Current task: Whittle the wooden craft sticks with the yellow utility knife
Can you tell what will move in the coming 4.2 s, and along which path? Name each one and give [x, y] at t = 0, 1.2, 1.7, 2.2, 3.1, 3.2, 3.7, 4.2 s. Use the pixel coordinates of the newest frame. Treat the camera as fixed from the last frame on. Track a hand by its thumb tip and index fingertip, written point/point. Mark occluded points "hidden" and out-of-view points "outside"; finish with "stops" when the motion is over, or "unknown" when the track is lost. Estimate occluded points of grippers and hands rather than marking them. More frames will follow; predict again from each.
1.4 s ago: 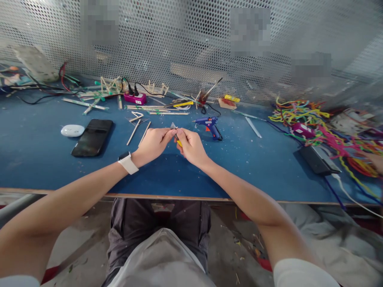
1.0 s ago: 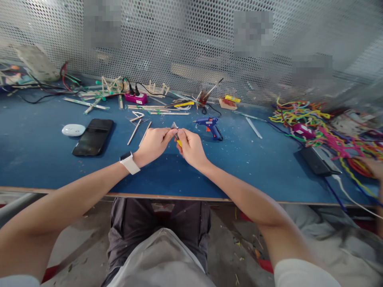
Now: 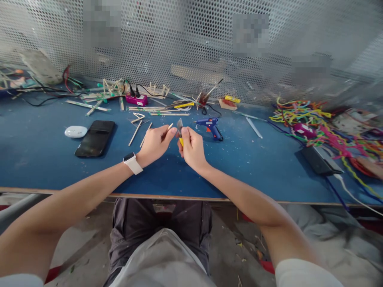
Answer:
yellow utility knife: [181, 140] hidden hidden [213, 236] [181, 138] [180, 137] [182, 144] [180, 142]
left hand: [178, 126]/[164, 141] [169, 123]/[164, 137] [167, 124]/[163, 137] [168, 123]/[164, 136] [176, 128]/[168, 139] [176, 131]/[169, 139] [179, 136]/[169, 141] [177, 135]/[167, 141]

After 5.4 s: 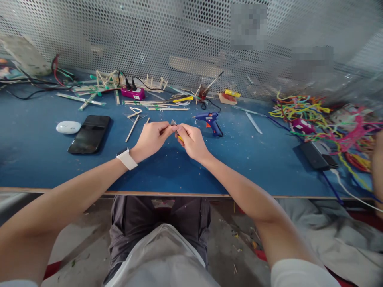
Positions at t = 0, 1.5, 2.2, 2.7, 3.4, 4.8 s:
left hand: [176, 126]/[160, 138] [169, 128]/[171, 137] [174, 128]/[167, 138] [174, 128]/[166, 138] [175, 127]/[162, 137] [173, 129]/[166, 137]

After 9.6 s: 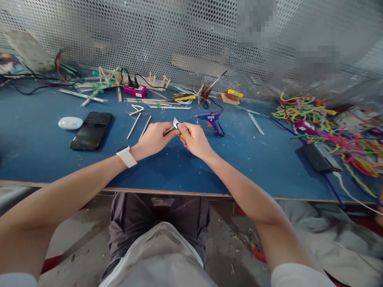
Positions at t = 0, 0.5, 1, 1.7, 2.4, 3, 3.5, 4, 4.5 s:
left hand: [177, 131]/[165, 138] [176, 129]/[164, 136] [176, 131]/[169, 135] [177, 129]/[164, 136] [174, 130]/[170, 133] [176, 131]/[167, 135] [175, 131]/[164, 136] [170, 126]/[170, 135] [173, 128]/[169, 136]
right hand: [176, 120]/[180, 137] [178, 117]/[180, 135] [177, 119]/[181, 137] [183, 114]/[181, 131] [175, 121]/[182, 137] [176, 120]/[181, 136] [180, 116]/[181, 133] [176, 119]/[181, 137] [175, 119]/[180, 137]

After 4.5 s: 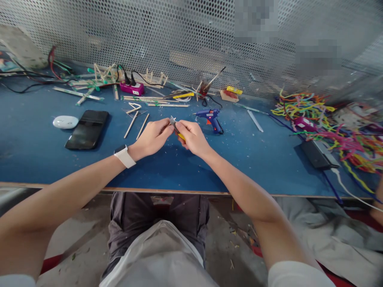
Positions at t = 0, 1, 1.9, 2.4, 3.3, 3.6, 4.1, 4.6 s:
thin wooden stick: [169, 124] [168, 126] [168, 128] [168, 127] [168, 130] [168, 132] [169, 131] [169, 129]
left hand: [171, 127]/[167, 135] [173, 127]/[162, 135] [186, 134]/[167, 139] [183, 132]/[170, 140] [176, 133]/[165, 138] [177, 135]/[167, 141] [177, 133]/[169, 140] [181, 131]/[169, 139]

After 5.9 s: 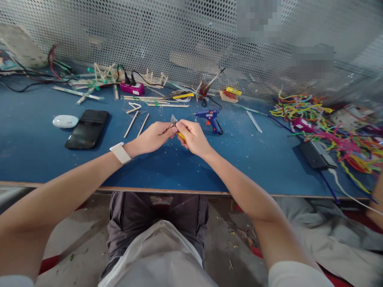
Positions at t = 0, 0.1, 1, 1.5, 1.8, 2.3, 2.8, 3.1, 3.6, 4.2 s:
left hand: [181, 128]/[168, 139] [182, 127]/[168, 138] [183, 132]/[164, 140] [181, 132]/[164, 139] [181, 130]/[166, 138] [182, 129]/[163, 140] [182, 129]/[162, 138] [183, 125]/[164, 139] [183, 134]/[160, 141] [183, 138]/[159, 146]
right hand: [174, 118]/[177, 136] [174, 118]/[178, 136] [171, 124]/[182, 139] [171, 122]/[181, 138] [171, 119]/[179, 137] [173, 119]/[179, 138] [174, 121]/[180, 138] [176, 117]/[178, 134] [171, 124]/[178, 138] [170, 127]/[180, 141]

